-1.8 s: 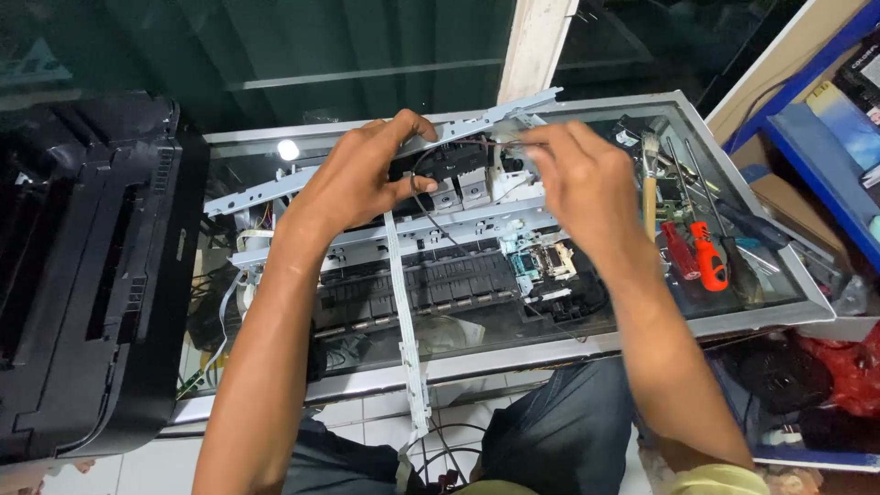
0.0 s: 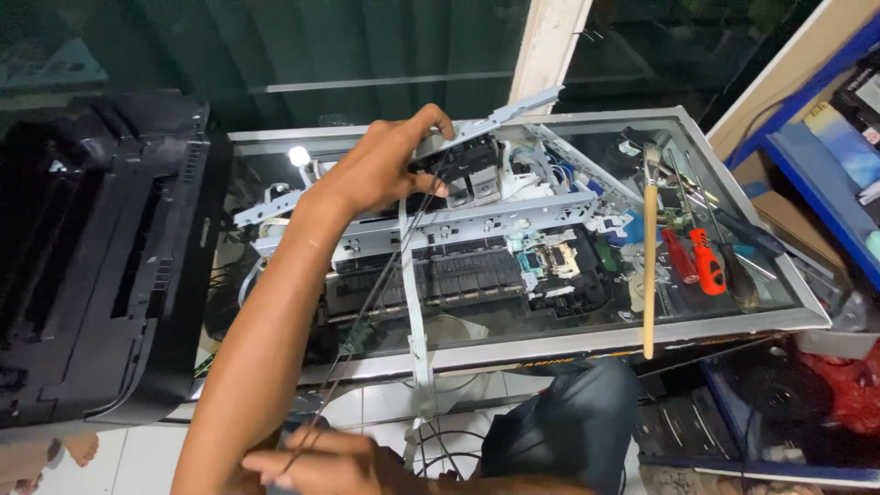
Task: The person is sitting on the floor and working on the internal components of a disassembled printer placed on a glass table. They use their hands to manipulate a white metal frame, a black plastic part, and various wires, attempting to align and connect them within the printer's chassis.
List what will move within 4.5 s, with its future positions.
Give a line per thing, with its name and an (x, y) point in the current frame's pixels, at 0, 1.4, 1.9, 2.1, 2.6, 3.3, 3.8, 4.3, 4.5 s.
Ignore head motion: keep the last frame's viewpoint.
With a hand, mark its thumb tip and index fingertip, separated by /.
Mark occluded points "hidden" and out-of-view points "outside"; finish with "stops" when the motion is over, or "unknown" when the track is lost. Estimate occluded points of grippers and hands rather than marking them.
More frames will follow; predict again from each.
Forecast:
long metal carriage rail: (461, 133) (312, 190) (403, 156) (400, 158) (405, 159) (404, 155) (403, 156) stops
thin black drive belt: (364, 313) (444, 293) (444, 293) (444, 293) (457, 273) (320, 269) (242, 267) (242, 244) (240, 238)
left hand: (444, 193)/(445, 142) (431, 199)/(431, 146) (420, 210)/(406, 167) (459, 293)/(421, 253) (465, 309)/(450, 311) (134, 468)/(164, 433) (167, 319)/(169, 310) (135, 271)/(142, 271) (126, 286)/(140, 267)
right hand: (282, 485)/(247, 465) (484, 193)/(470, 137) (465, 181)/(457, 152) (465, 182)/(459, 154) (469, 188)/(464, 158) (469, 182)/(466, 154) (469, 181)/(464, 151) stops

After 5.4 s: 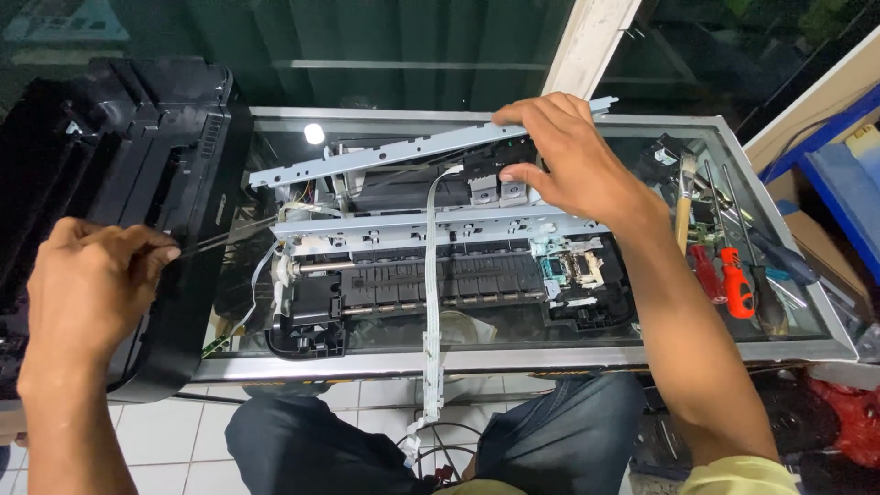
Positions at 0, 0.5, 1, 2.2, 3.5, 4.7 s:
long metal carriage rail: (429, 144) (429, 147) (432, 143) (373, 167) (367, 158) (355, 121)
black cartridge carriage with ribbon cable: (492, 172) (496, 175) (499, 172) (514, 174) (515, 166) (519, 152)
thin black drive belt: (268, 220) (265, 203) (297, 201) hidden hidden hidden
left hand: (160, 257)/(166, 247) (177, 221)/(166, 213) (191, 211)/(179, 186) (474, 195)/(486, 134) (485, 183)/(484, 138) (516, 157)/(491, 97)
right hand: (499, 179)/(498, 127) (507, 180)/(497, 124) (509, 176)/(497, 122) (522, 186)/(509, 127) (531, 175)/(513, 119) (542, 154)/(526, 90)

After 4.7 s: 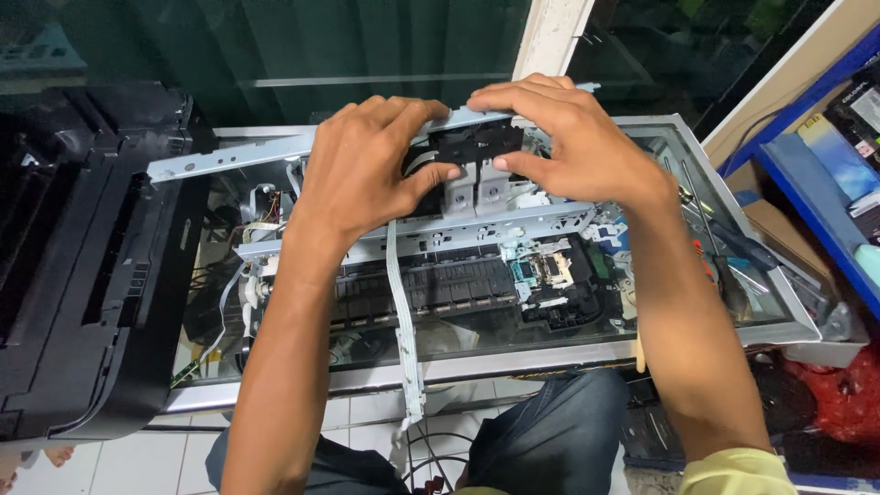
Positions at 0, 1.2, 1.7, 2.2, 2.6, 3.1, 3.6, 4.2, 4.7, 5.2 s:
long metal carriage rail: (305, 144) (320, 223) (323, 219) (325, 222) (315, 267) (326, 283) (467, 302) (472, 314) (473, 317) (478, 319)
black cartridge carriage with ribbon cable: (472, 165) (479, 280) (477, 280) (471, 293) (462, 335) (481, 346) (491, 334) (493, 345) stops
left hand: (466, 171)/(440, 113) (456, 251)/(448, 240) (453, 246)/(445, 238) (446, 263)/(440, 252) (437, 313)/(431, 290) (465, 344)/(454, 287) (464, 353)/(454, 292) (461, 354)/(457, 307) stops
right hand: (495, 165)/(474, 105) (514, 255)/(493, 226) (513, 253)/(489, 225) (550, 280)/(537, 241) (558, 301)/(544, 271) (511, 365)/(529, 282) (526, 348)/(618, 262) (539, 355)/(697, 304) (533, 354)/(658, 289) (535, 346)/(656, 289)

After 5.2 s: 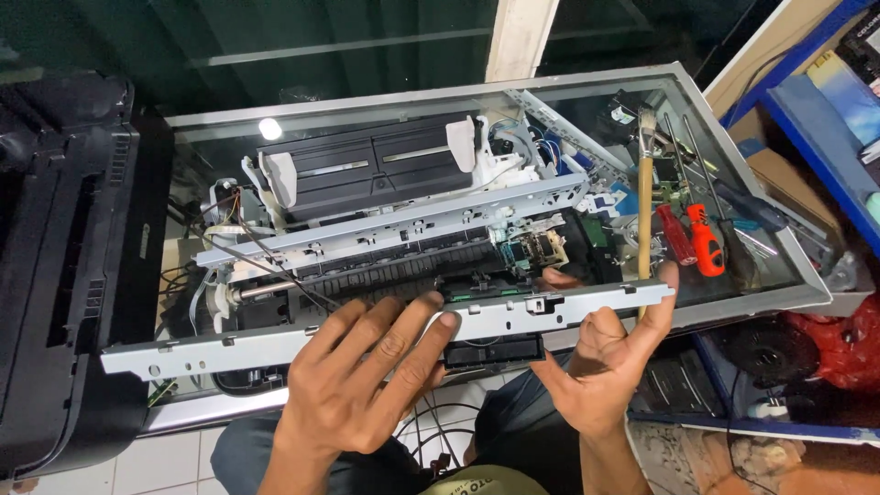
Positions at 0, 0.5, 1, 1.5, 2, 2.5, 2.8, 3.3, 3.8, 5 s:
long metal carriage rail: (470, 320) (468, 320) (442, 294) (425, 252) (430, 237) (451, 235) (488, 237) (502, 233) (491, 280) (531, 311)
black cartridge carriage with ribbon cable: (492, 351) (493, 351) (472, 333) (468, 303) (471, 297) (512, 279) (530, 275) (558, 255) (577, 238) (570, 215)
left hand: (447, 371)/(450, 318) (444, 342)/(451, 318) (440, 359)/(410, 298) (432, 332)/(392, 261) (434, 309)/(409, 237) (480, 292)/(444, 233) (510, 302)/(468, 236) (509, 322)/(477, 249) (487, 387)/(459, 314) (525, 483)/(534, 374)
right hand: (535, 340)/(667, 271) (530, 343)/(669, 274) (528, 342)/(638, 270) (491, 365)/(546, 278) (490, 367)/(547, 281) (474, 378)/(574, 263) (504, 309)/(566, 256) (533, 290)/(588, 234) (557, 278)/(600, 213) (574, 256)/(574, 195)

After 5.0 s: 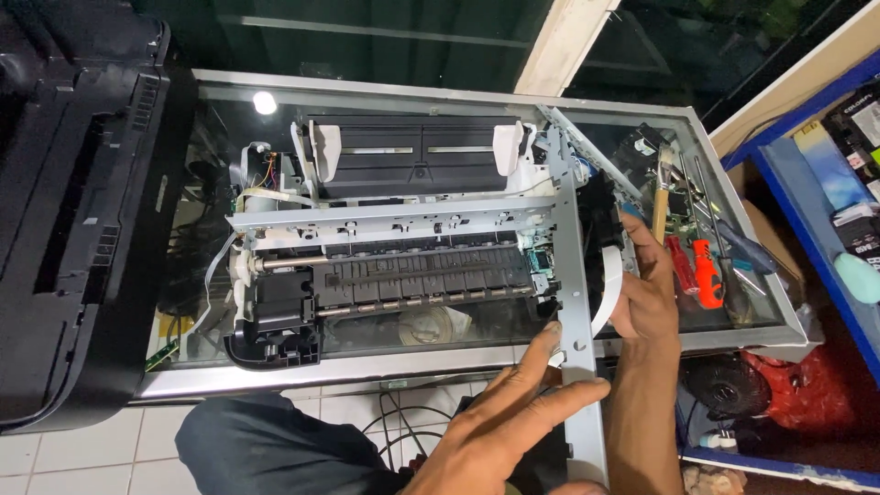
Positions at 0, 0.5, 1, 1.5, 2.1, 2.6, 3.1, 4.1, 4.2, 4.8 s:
long metal carriage rail: (575, 316) (557, 318) (552, 338) (498, 304) (511, 300) (509, 293) (555, 312) (539, 325) (534, 325) (524, 315)
black cartridge carriage with ribbon cable: (605, 231) (595, 231) (602, 220) (614, 217) (609, 215) (605, 225) (622, 211) (601, 213) stops
thin black drive belt: hidden hidden hidden (548, 326) (540, 340) (534, 352) (438, 210) (588, 203) (585, 203) (558, 195)
left hand: (592, 479)/(603, 375) (590, 446)/(585, 346) (583, 407)/(580, 311) (490, 313)/(504, 276) unknown
right hand: (608, 270)/(608, 213) (598, 261)/(606, 209) (602, 245)/(608, 197) (596, 252)/(631, 200) (593, 253)/(628, 201) (593, 259)/(614, 204) (626, 249)/(631, 200) (597, 255)/(612, 205) (596, 257)/(609, 208) (588, 264)/(606, 206)

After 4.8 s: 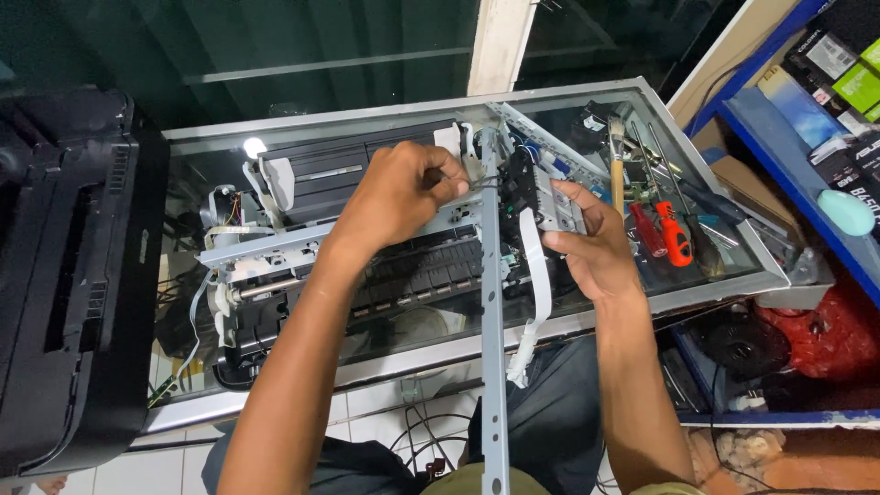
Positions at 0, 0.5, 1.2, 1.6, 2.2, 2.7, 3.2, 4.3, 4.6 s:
long metal carriage rail: (492, 302) (510, 301) (470, 284) (452, 291) (432, 271) (396, 257) (403, 255) (417, 191) (417, 191)
black cartridge carriage with ribbon cable: (542, 199) (551, 195) (540, 203) (529, 204) (523, 199) (485, 152) (471, 141) stops
thin black drive belt: (474, 184) (433, 184) (453, 196) (441, 200) hidden hidden hidden hidden hidden
left hand: (459, 188)/(464, 190) (401, 190)/(402, 200) (473, 223)/(479, 211) (476, 217)/(475, 210) (457, 202)/(461, 207) (433, 165)/(449, 174) (415, 160)/(417, 196) (427, 158)/(399, 211) (545, 178)/(537, 160)
right hand: (541, 244)/(551, 186) (551, 235)/(559, 178) (536, 247)/(552, 182) (520, 251)/(544, 179) (524, 247)/(574, 156) (494, 207)/(498, 120) (486, 190)/(481, 109) (551, 180)/(559, 112) (617, 177)/(615, 155)

